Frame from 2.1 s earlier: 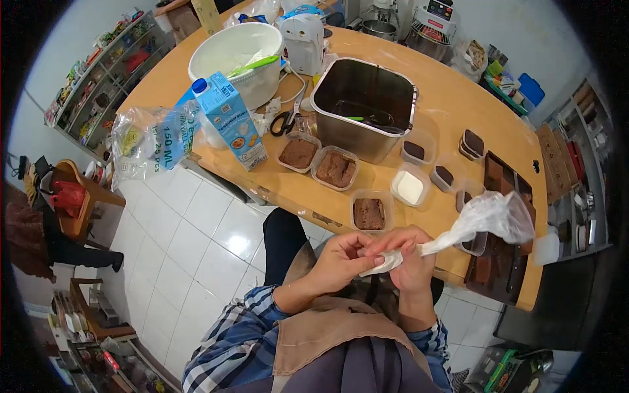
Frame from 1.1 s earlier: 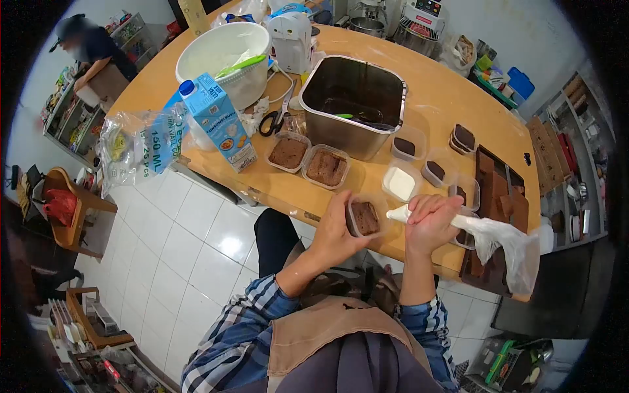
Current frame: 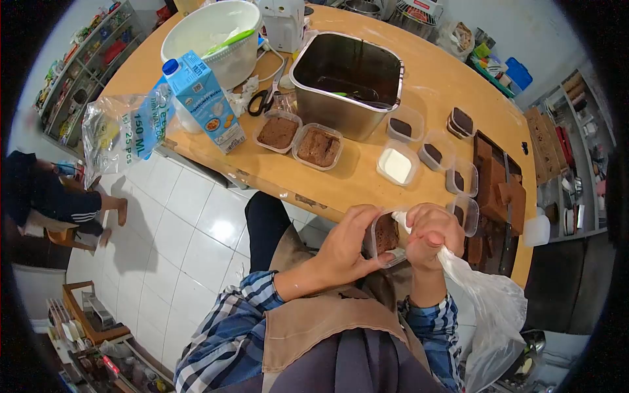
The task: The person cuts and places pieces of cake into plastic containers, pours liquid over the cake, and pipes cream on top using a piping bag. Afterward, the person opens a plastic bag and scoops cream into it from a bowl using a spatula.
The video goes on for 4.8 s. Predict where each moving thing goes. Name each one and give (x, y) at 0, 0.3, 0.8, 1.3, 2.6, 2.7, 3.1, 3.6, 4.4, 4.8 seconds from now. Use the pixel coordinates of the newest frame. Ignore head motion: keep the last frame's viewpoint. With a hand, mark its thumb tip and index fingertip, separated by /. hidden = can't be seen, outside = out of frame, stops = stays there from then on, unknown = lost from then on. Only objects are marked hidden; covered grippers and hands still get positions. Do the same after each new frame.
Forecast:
clear piping bag with white cream: (454, 267) (454, 267) (457, 267) (461, 257) (463, 244) (462, 248) (456, 268) (448, 275) (443, 283) (438, 290)
left hand: (389, 256)/(381, 208) (389, 256)/(380, 209) (385, 253)/(379, 208) (384, 252)/(379, 211) (383, 258)/(372, 208) (381, 257)/(368, 207) (379, 259)/(367, 207) (381, 261)/(370, 208) (382, 265)/(374, 211) (382, 265)/(375, 212)
right hand: (433, 244)/(422, 226) (428, 249)/(421, 232) (424, 243)/(419, 236) (431, 236)/(418, 239) (474, 237)/(429, 227) (434, 244)/(430, 234) (409, 253)/(426, 249) (399, 256)/(398, 243) (395, 243)/(396, 234) (400, 241)/(400, 235)

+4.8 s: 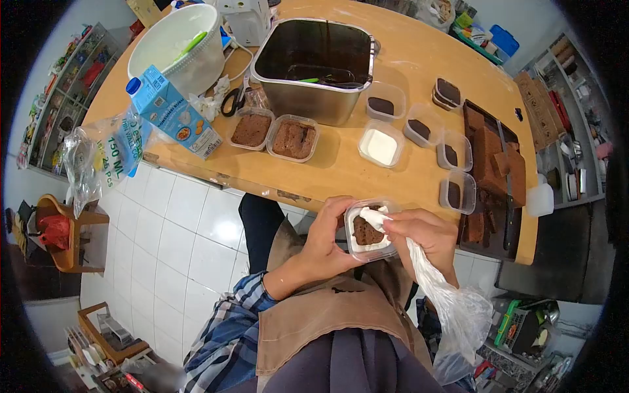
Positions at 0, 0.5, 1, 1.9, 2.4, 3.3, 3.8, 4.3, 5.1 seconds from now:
clear piping bag with white cream: (432, 281) (425, 283) (454, 280) (420, 287) (429, 289) (425, 286) (434, 282) (420, 285) (418, 290)
right hand: (387, 230)/(385, 224) (397, 230)/(397, 225) (411, 231)/(409, 214) (391, 228)/(389, 217) (393, 243)/(389, 236) (386, 240)/(382, 226) (388, 231)/(385, 224) (384, 236)/(380, 229) (382, 237)/(378, 221)

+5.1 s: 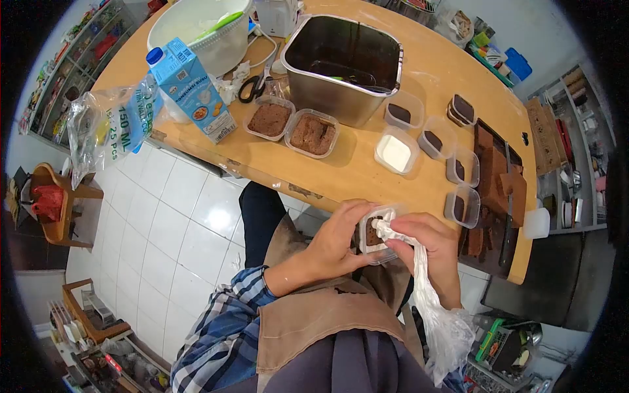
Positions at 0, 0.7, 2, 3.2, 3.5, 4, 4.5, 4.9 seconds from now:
clear piping bag with white cream: (425, 295) (423, 296) (416, 304) (410, 301) (416, 299) (411, 299) (411, 303) (404, 303)
right hand: (393, 241)/(393, 225) (396, 242)/(387, 236) (397, 246)/(392, 238) (386, 238)/(386, 229) (388, 240)/(392, 233) (393, 234)/(391, 225) stops

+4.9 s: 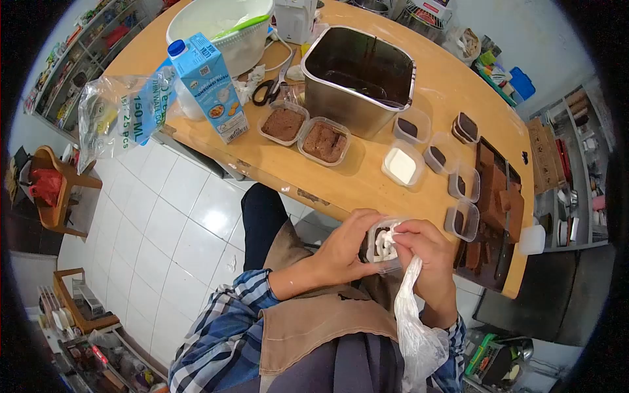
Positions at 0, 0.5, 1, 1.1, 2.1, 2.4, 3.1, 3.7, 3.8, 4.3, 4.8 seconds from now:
clear piping bag with white cream: (407, 309) (407, 306) (414, 306) (411, 305) (398, 307) (395, 310) (392, 314) (391, 313) (390, 314) (395, 306) (480, 240)
small plastic container of chocolate cake: (383, 245) (386, 244) (383, 245) (383, 245) (382, 243) (381, 244) (382, 240) (380, 234) (380, 232) (378, 225) (364, 202)
left hand: (383, 263)/(385, 216) (385, 264)/(386, 217) (384, 264)/(386, 216) (384, 263)/(385, 216) (384, 264)/(384, 216) (383, 264)/(382, 215) (382, 263)/(379, 213) (382, 256)/(378, 208) (381, 254)/(376, 206) (377, 249)/(370, 200) (366, 222)/(342, 178)
right hand: (396, 248)/(396, 236) (397, 245)/(398, 236) (394, 245)/(396, 238) (393, 243)/(400, 239) (395, 235)/(405, 235) (393, 239)/(399, 232) (392, 244)/(396, 235) (392, 248)/(393, 239) (390, 249)/(392, 241) (394, 244)/(396, 237) (427, 211)/(444, 210)

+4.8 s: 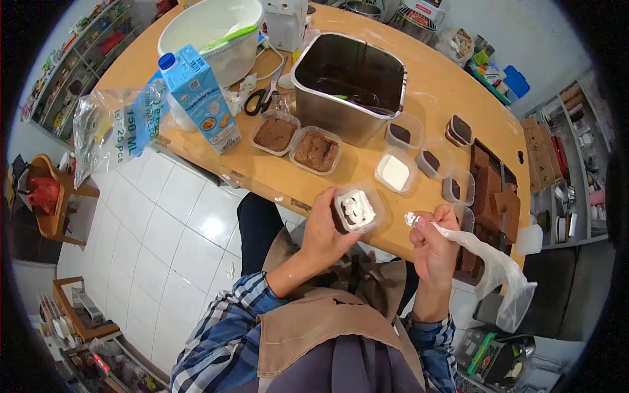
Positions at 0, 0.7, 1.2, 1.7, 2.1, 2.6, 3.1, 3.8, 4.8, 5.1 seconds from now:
clear piping bag with white cream: (474, 246) (468, 257) (395, 269) (373, 253) (298, 218) (301, 218) (313, 209) (332, 214) (425, 236) (417, 235)
left hand: (359, 230)/(335, 188) (381, 277)/(377, 249) (408, 253)/(410, 241) (385, 249)/(392, 236) (298, 210)/(306, 194) (303, 213)/(305, 201) (315, 210)/(314, 197) (354, 233)/(330, 202) (420, 239)/(426, 217) (421, 228)/(423, 200)
right hand: (420, 219)/(437, 217) (421, 216)/(439, 212) (411, 206)/(421, 205) (421, 210)/(448, 198) (417, 210)/(438, 187) (409, 202)/(419, 179) (412, 199)/(406, 176) (372, 207)/(387, 178) (514, 299)/(511, 259) (509, 289)/(504, 252)

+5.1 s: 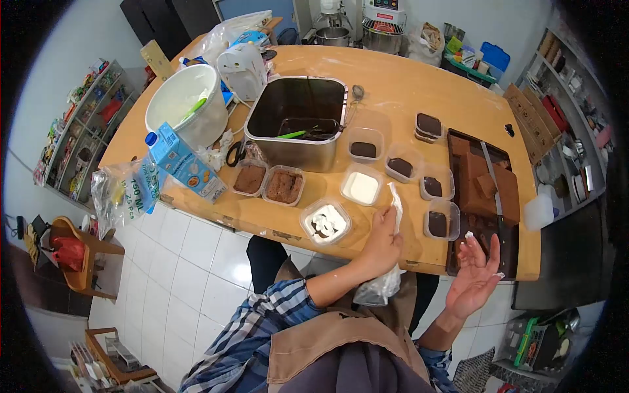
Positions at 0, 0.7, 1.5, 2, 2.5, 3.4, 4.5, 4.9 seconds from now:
clear piping bag with white cream: (392, 242) (400, 226) (391, 225) stops
crumpled white tissue: hidden hidden hidden hidden (287, 231) (328, 261) (330, 257) (323, 256)
left hand: (398, 234)/(395, 206) (418, 247)/(397, 205) (243, 132)/(240, 134) (259, 133)/(256, 129) (291, 248)/(277, 248) (323, 264)/(332, 252) (324, 256)/(336, 252) (317, 246)/(328, 245)
right hand: (503, 275)/(493, 236) (499, 274)/(488, 237) (498, 282)/(490, 241) (498, 281)/(491, 247) (420, 280)/(390, 222) (335, 272)/(348, 234) (340, 254)/(358, 226) (335, 265)/(358, 223)

